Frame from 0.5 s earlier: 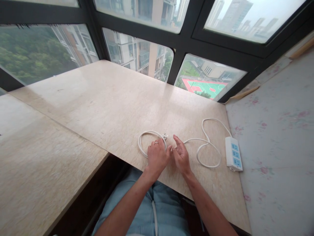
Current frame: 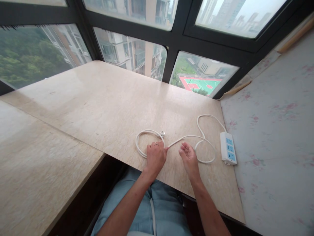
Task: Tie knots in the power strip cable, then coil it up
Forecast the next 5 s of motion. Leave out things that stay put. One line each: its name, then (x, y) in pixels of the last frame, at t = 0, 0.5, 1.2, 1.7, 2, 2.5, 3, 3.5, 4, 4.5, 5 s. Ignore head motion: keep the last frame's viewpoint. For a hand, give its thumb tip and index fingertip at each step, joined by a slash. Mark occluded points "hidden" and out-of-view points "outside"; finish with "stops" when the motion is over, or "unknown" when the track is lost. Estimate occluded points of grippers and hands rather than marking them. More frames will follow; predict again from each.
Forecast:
white power strip with cable: (167, 146) (165, 150) (163, 149) (160, 145) (160, 146) (161, 146) (162, 146) (160, 147) (161, 147) (158, 147) (158, 145)
left hand: (166, 148)/(162, 147) (156, 155)/(156, 154) (135, 149)/(142, 150) (155, 147)/(151, 145) (158, 146)/(156, 147) (158, 148)/(158, 140) (158, 147)/(157, 139) (154, 135)/(149, 131) (157, 136)/(158, 132) (131, 148)/(123, 145) (131, 147)/(125, 141)
right hand: (180, 149)/(183, 142) (193, 141)/(194, 140) (184, 134)/(185, 132) (167, 141)/(172, 138) (163, 145)/(167, 140) (161, 147)/(163, 144) (161, 145)/(161, 147) (160, 147)/(163, 146) (160, 147)/(163, 147) (163, 140)/(166, 142) (167, 146)/(169, 141)

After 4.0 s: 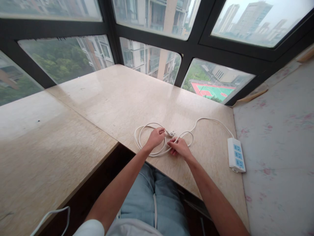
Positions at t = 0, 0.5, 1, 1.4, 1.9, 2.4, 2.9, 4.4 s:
white power strip with cable: (168, 143) (165, 142) (166, 141) (167, 139) (168, 139) (164, 134) (139, 131) (174, 133)
left hand: (166, 133)/(167, 130) (141, 141)/(135, 137) (141, 139)/(136, 133) (140, 129)/(143, 130) (140, 124)/(142, 129) (128, 109)/(129, 116) (93, 95)/(90, 102) (173, 100)/(175, 106)
right hand: (167, 143)/(170, 144) (171, 137)/(173, 139) (174, 142)/(177, 139) (177, 142)/(177, 139) (187, 141)/(185, 139) (208, 140)/(204, 136) (207, 128)/(206, 129) (183, 128)/(185, 134)

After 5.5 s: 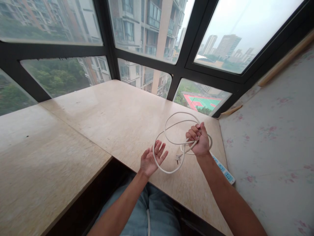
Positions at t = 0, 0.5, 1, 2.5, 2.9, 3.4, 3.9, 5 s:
white power strip with cable: (179, 142) (176, 145) (175, 148) (182, 144) (183, 143) (179, 142) (177, 145) (160, 160)
left hand: (152, 148)/(158, 142) (158, 138)/(161, 135) (148, 128)/(149, 136) (165, 162)/(166, 163) (162, 163)/(166, 163) (154, 151)/(155, 149) (151, 148)/(153, 147) (135, 140)/(141, 140)
right hand: (202, 120)/(200, 128) (195, 132)/(194, 140) (198, 143)/(197, 144) (201, 136)/(196, 138) (202, 138)/(199, 140) (199, 142)/(195, 145) (194, 150)/(190, 154) (201, 163)/(180, 153)

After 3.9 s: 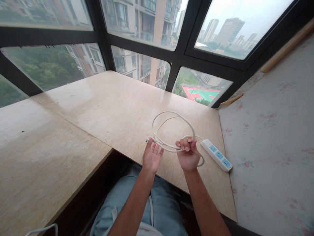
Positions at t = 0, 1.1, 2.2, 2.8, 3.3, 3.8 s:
white power strip with cable: (177, 135) (160, 149) (129, 142) (123, 141) (144, 147) (161, 152)
left hand: (150, 139)/(153, 138) (134, 132)/(140, 131) (98, 113)/(108, 115) (90, 110)/(100, 113) (131, 115)/(137, 118) (155, 123)/(161, 125)
right hand: (194, 139)/(190, 143) (201, 151)/(180, 142) (199, 136)/(197, 135) (195, 124)/(196, 127) (177, 136)/(178, 140) (174, 141)/(176, 142)

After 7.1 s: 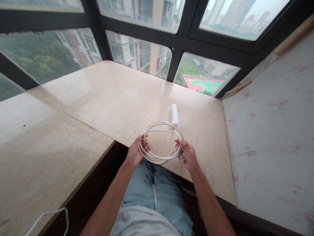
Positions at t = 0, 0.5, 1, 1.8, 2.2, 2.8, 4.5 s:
white power strip with cable: (162, 139) (159, 139) (156, 137) (165, 139) (177, 140) (192, 137) (186, 142)
left hand: (142, 135)/(147, 136) (139, 133)/(143, 136) (143, 120)/(144, 126) (146, 125)/(154, 132) (171, 123)/(178, 129) (179, 118)/(182, 122) (187, 138)/(180, 136)
right hand: (180, 142)/(176, 142) (179, 145)/(173, 143) (165, 142)/(166, 146) (177, 139)/(176, 139) (188, 145)/(186, 143) (200, 145)/(197, 143) unknown

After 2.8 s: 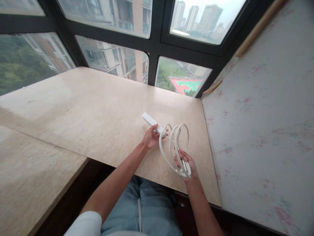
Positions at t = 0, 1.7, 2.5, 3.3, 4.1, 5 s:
white power strip with cable: (172, 143) (168, 148) (167, 151) (179, 154) (173, 153) (177, 150)
left hand: (158, 124)/(162, 127) (167, 145)/(162, 143) (158, 146)/(154, 143) (153, 148)/(152, 151) (154, 148)/(156, 146) (152, 149)/(153, 146)

